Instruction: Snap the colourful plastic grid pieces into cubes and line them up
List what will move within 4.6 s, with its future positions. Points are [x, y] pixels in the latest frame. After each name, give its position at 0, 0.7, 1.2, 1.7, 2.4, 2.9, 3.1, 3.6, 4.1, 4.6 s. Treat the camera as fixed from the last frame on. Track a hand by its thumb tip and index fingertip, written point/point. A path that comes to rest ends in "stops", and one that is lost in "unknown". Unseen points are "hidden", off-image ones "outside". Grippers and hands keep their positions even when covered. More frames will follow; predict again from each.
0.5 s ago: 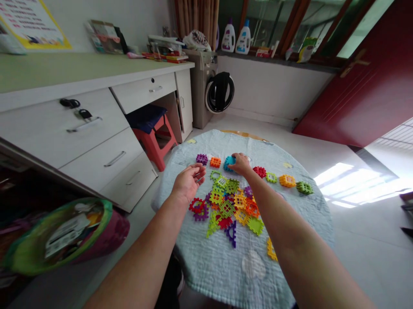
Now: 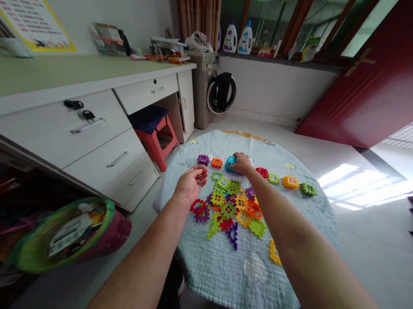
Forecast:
olive green grid piece stack: [234, 187] [234, 187] [234, 187] [234, 187] [238, 194] [241, 200] stops
left hand: [203, 172]/[203, 167] [189, 167]/[189, 163] [220, 210]/[230, 204] [237, 211]/[238, 194] [236, 197]/[241, 193] [241, 205]/[243, 193] [232, 196]/[234, 184] [220, 194]/[224, 184] [228, 199]/[231, 190] [237, 207]/[246, 196]
right hand: [231, 166]/[233, 156] [248, 200]/[245, 185] [254, 257]/[247, 237] [251, 244]/[245, 231] [252, 246]/[246, 231] [257, 234]/[253, 223] [256, 233]/[253, 224] [237, 239]/[240, 227] [257, 221]/[250, 220] [252, 230]/[257, 217]

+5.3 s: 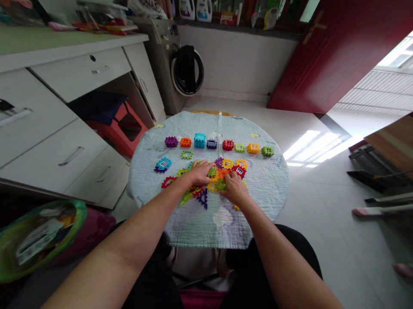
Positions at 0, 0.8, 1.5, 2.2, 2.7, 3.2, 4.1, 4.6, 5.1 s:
olive green grid piece stack: [212, 173] [203, 162] [214, 165] [221, 183] [224, 179] [219, 182] [262, 162] [268, 150] [266, 150]
left hand: [208, 180]/[216, 167] [203, 168]/[201, 159] [212, 172]/[218, 157] [221, 194]/[226, 169] [222, 175]/[223, 170] [217, 170]/[228, 174] [191, 172]/[191, 168] [196, 166]/[195, 162] [196, 165]/[195, 162]
right hand: [223, 191]/[224, 182] [225, 191]/[225, 181] [240, 177]/[240, 170] [222, 193]/[219, 180] [225, 187]/[222, 173] [219, 192]/[217, 175] [261, 169]/[258, 157] [270, 154]/[270, 145] [268, 155]/[267, 145]

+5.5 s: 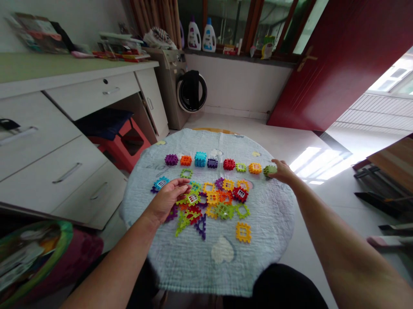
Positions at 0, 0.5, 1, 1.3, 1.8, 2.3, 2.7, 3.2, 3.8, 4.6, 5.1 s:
lime green window piece: [192, 198] [192, 198] [192, 198] [193, 199] [204, 204] [216, 209] [213, 213] [216, 211] [218, 219] [205, 230] [209, 233]
left hand: [189, 187]/[190, 182] [178, 187]/[180, 182] [183, 200]/[189, 190] [192, 205]/[193, 193] [213, 210]/[213, 204] [203, 207]/[205, 202] [176, 200]/[180, 189] [183, 200]/[189, 199] [201, 237]/[207, 223] [196, 226]/[205, 214] [205, 245]/[213, 222]
right hand: [269, 174]/[271, 161] [225, 227]/[221, 212] [222, 222]/[219, 217] [222, 224]/[218, 218] [210, 218]/[214, 195] [209, 217]/[213, 195] [209, 220]/[209, 201] [211, 218]/[212, 200] [214, 230]/[214, 212] [209, 238]/[205, 218] [224, 222]/[223, 203]

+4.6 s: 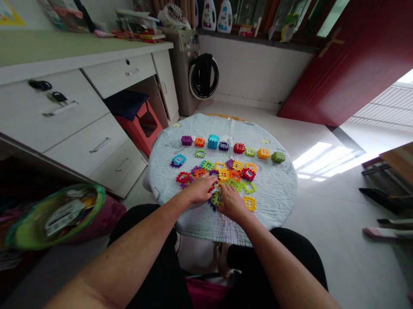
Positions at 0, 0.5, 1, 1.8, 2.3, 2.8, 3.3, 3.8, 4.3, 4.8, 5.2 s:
lime green window piece: [217, 197] [221, 200] [222, 198] [223, 192] [245, 180] [263, 179] [261, 178] [252, 150] stops
left hand: [211, 193]/[218, 186] [218, 208]/[225, 192] [221, 205]/[226, 193] [225, 201]/[230, 180] [231, 201]/[235, 176] [225, 191]/[230, 172] [223, 189]/[228, 169] [221, 183]/[224, 167] [221, 183]/[225, 169] [220, 183]/[224, 170] [216, 181]/[220, 173]
right hand: [221, 204]/[217, 188] [235, 192]/[234, 177] [236, 187]/[235, 179] [227, 201]/[222, 187] [250, 189]/[249, 182] [264, 186]/[268, 176] [261, 183]/[264, 176] [254, 157]/[253, 147] [252, 156]/[250, 147] [253, 159]/[251, 152] [247, 179]/[248, 173]

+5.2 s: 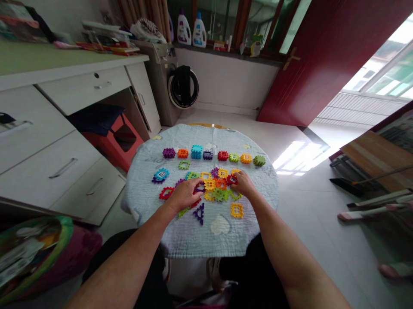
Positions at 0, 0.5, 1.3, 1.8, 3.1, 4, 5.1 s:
red window piece: [232, 179] [246, 184] [245, 185] [246, 185] hidden hidden hidden
yellow grid piece stack: [223, 173] [223, 173] [223, 173] [223, 173] [237, 172] [236, 177] [236, 176]
right hand: [233, 186]/[233, 179] [250, 183]/[247, 185] [244, 181]/[243, 178] [220, 186]/[214, 183] [238, 173]/[237, 169] [234, 182]/[234, 175] [240, 172]/[238, 172]

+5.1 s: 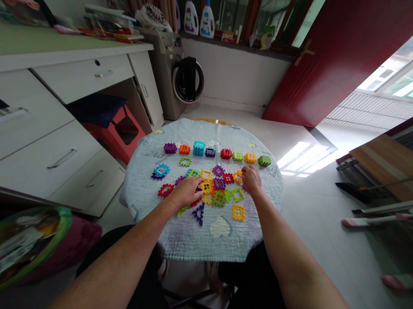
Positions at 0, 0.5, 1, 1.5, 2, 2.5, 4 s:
yellow grid piece stack: [239, 176] [239, 176] [240, 176] [239, 177] [238, 177] [238, 176] [250, 156]
right hand: [244, 173]/[241, 172] [237, 181]/[239, 173] [238, 181]/[238, 172] [235, 181]/[237, 174] [236, 182]/[237, 172] [236, 181]/[237, 174] [251, 161]/[251, 148]

